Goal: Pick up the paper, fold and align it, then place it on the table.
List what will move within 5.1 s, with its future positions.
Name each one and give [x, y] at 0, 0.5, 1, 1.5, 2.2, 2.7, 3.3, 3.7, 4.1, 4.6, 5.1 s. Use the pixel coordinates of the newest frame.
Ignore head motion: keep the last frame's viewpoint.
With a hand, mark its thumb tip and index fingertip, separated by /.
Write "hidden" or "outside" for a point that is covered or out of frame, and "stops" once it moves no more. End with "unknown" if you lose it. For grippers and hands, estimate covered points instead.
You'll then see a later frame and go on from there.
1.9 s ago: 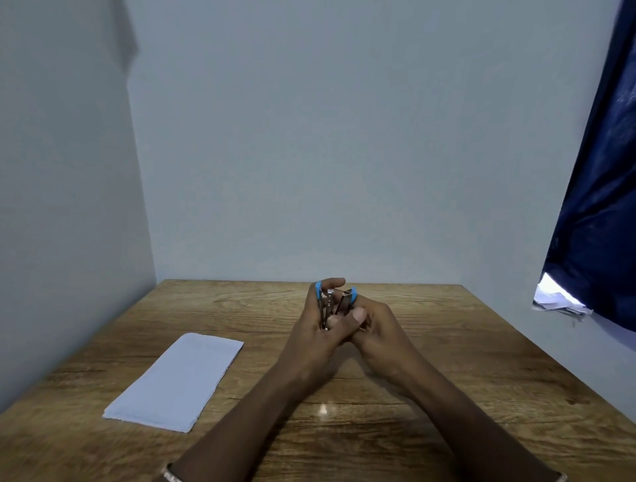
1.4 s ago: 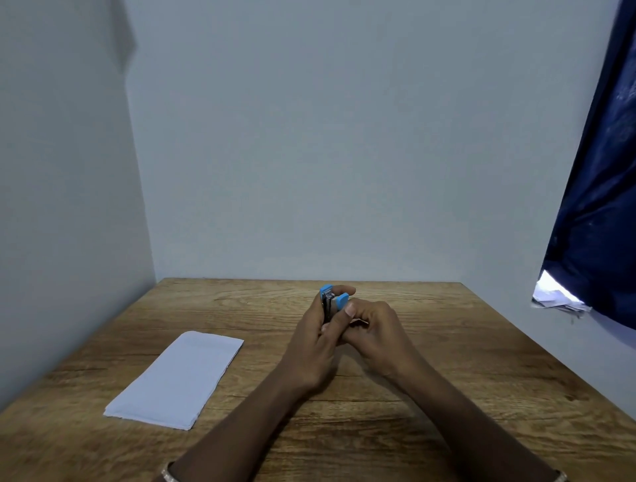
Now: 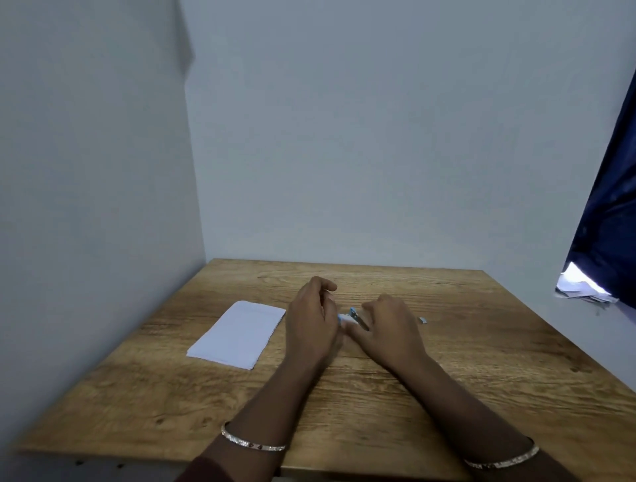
white sheet of paper: [240, 333] [240, 333] [239, 327] [243, 321] [263, 312] [309, 310] [351, 271] [359, 276] [358, 291] [365, 283] [358, 296]
left hand: [326, 297]/[334, 288] [243, 341]/[222, 320] [251, 342]/[226, 332] [251, 340]/[224, 329] [236, 323]/[212, 301] [293, 315]/[285, 311] [336, 275]/[340, 266] [337, 279]/[342, 265] [344, 288]/[342, 285] [332, 259]/[335, 283] [347, 285]/[350, 278]
right hand: [343, 318]/[362, 324] [274, 317]/[284, 294] [267, 322]/[270, 302] [258, 310]/[284, 285] [292, 287]/[292, 285] [337, 299]/[357, 267] [366, 276]/[366, 261] [380, 270]/[369, 262] [366, 286]/[369, 280] [378, 262]/[377, 274] [368, 271]/[376, 283]

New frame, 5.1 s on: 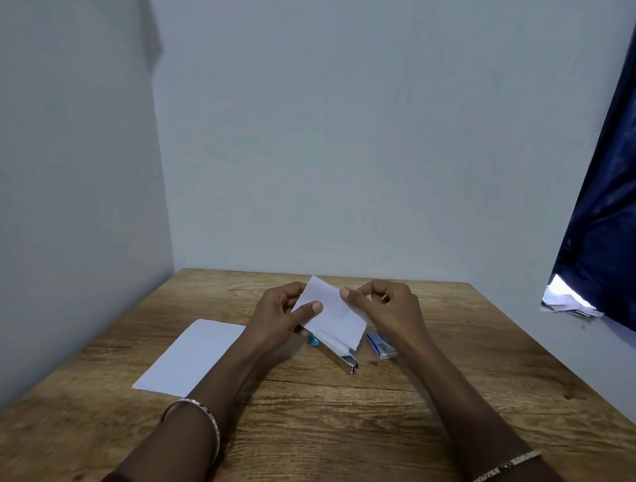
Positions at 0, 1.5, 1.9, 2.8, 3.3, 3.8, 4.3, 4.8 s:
white sheet of paper: [332, 315] [328, 291] [328, 279] [327, 293] [327, 295] [327, 297] [328, 298] [334, 295]
left hand: [320, 302]/[324, 293] [307, 286]/[320, 286] [326, 294]/[332, 291] [317, 282]/[321, 281] [322, 293]/[317, 281] [321, 297]/[306, 276] [322, 298]/[310, 275] [336, 311]/[334, 310]
right hand: [344, 286]/[352, 300] [346, 287]/[349, 296] [346, 286]/[343, 290] [342, 294]/[347, 290] [344, 293]/[353, 278] [344, 293]/[347, 289] [347, 290]/[349, 291] [351, 289]/[355, 291]

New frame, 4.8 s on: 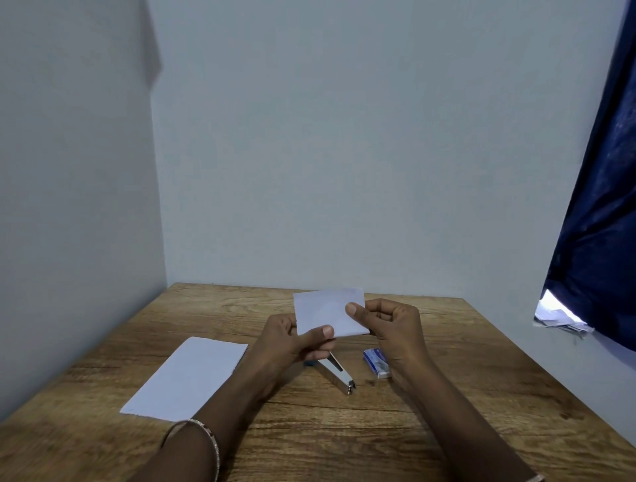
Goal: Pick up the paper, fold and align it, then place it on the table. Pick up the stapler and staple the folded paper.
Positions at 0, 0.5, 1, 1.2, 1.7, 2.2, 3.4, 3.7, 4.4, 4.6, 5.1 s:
small stapler with blue tips: [333, 369] [333, 369] [333, 369] [333, 369] [333, 369] [333, 369] [333, 369] [323, 360] [336, 336] stops
white sheet of paper: [331, 313] [324, 311] [326, 301] [323, 305] [321, 300] [330, 300] [313, 299] [297, 294] [309, 289] [316, 293] [320, 295]
left hand: [332, 330]/[330, 328] [323, 326]/[320, 324] [324, 329]/[323, 323] [321, 330]/[322, 330] [324, 325]/[329, 332] [322, 331]/[334, 328] [314, 320]/[308, 331] [297, 312]/[294, 317] [303, 309]/[297, 304] [309, 311]/[301, 308] [312, 313]/[306, 315]
right hand: [348, 307]/[352, 308] [342, 307]/[343, 315] [334, 319]/[334, 318] [329, 324]/[331, 322] [334, 314]/[330, 328] [372, 290]/[349, 306] [355, 295]/[338, 326] [310, 367]/[338, 370] [329, 328]/[323, 314] [327, 328]/[321, 318] [330, 330]/[325, 320]

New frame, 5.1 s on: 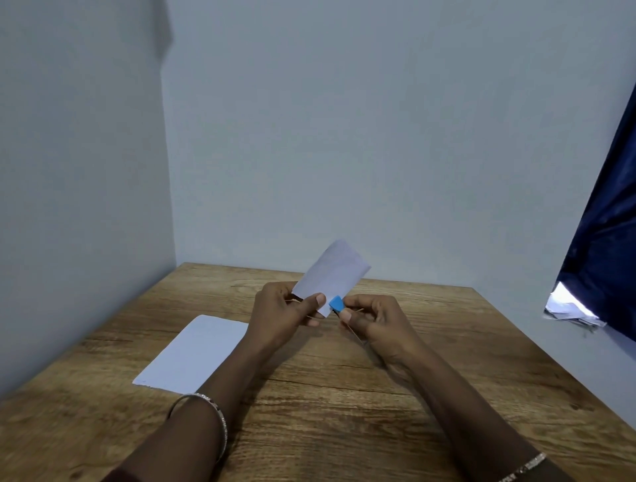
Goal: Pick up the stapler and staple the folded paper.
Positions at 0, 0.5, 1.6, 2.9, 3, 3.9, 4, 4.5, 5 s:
small stapler with blue tips: [348, 320] [345, 318] [345, 320] [355, 314] [362, 314] [379, 308] [375, 310] [349, 324] [348, 323]
left hand: [322, 295]/[316, 297] [312, 292]/[310, 288] [317, 298]/[320, 290] [318, 301]/[320, 286] [318, 304]/[320, 290] [318, 285]/[329, 298] [314, 284]/[324, 294] [314, 284]/[318, 306] [317, 285]/[324, 306]
right hand: [339, 312]/[335, 303] [338, 304]/[330, 300] [339, 306]/[330, 308] [350, 297]/[344, 301] [350, 294]/[350, 300] [343, 294]/[352, 302] [339, 293]/[349, 307] [333, 305]/[325, 312] [337, 305]/[328, 316]

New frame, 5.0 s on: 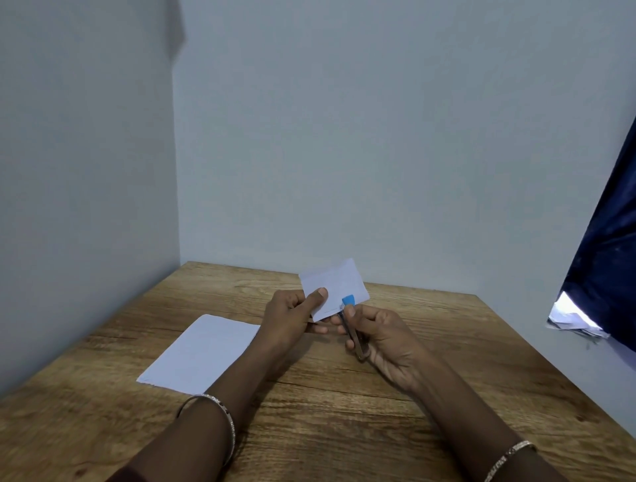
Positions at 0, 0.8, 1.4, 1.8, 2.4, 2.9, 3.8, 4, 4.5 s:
small stapler with blue tips: [354, 328] [354, 329] [357, 331] [353, 327] [348, 341] [357, 355] stops
white sheet of paper: [334, 289] [336, 290] [338, 290] [330, 287] [325, 284] [329, 293] [345, 318] [343, 316] [343, 294]
left hand: [323, 288]/[329, 310] [324, 288]/[334, 306] [328, 288]/[333, 312] [318, 290]/[326, 297] [313, 287]/[316, 288] [317, 289]/[296, 268] [328, 289]/[339, 299] [325, 289]/[341, 296] [318, 295]/[325, 288]
right hand: [343, 309]/[333, 320] [343, 315]/[335, 321] [339, 317]/[336, 323] [337, 307]/[336, 311] [326, 336]/[343, 321] [360, 303]/[366, 279] [345, 297]/[344, 300] [354, 296]/[346, 294] [352, 302]/[351, 298]

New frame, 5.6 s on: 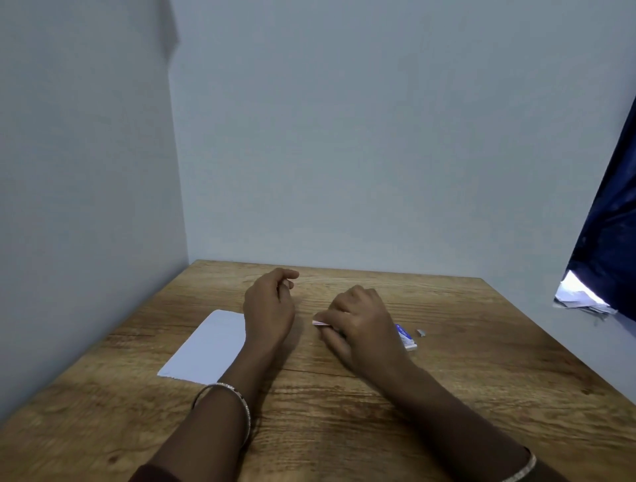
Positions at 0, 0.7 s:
white sheet of paper: [321, 322] [310, 332]
left hand: [277, 283]/[295, 275] [276, 300]/[292, 297]
right hand: [321, 326]/[320, 322] [310, 356]/[290, 340]

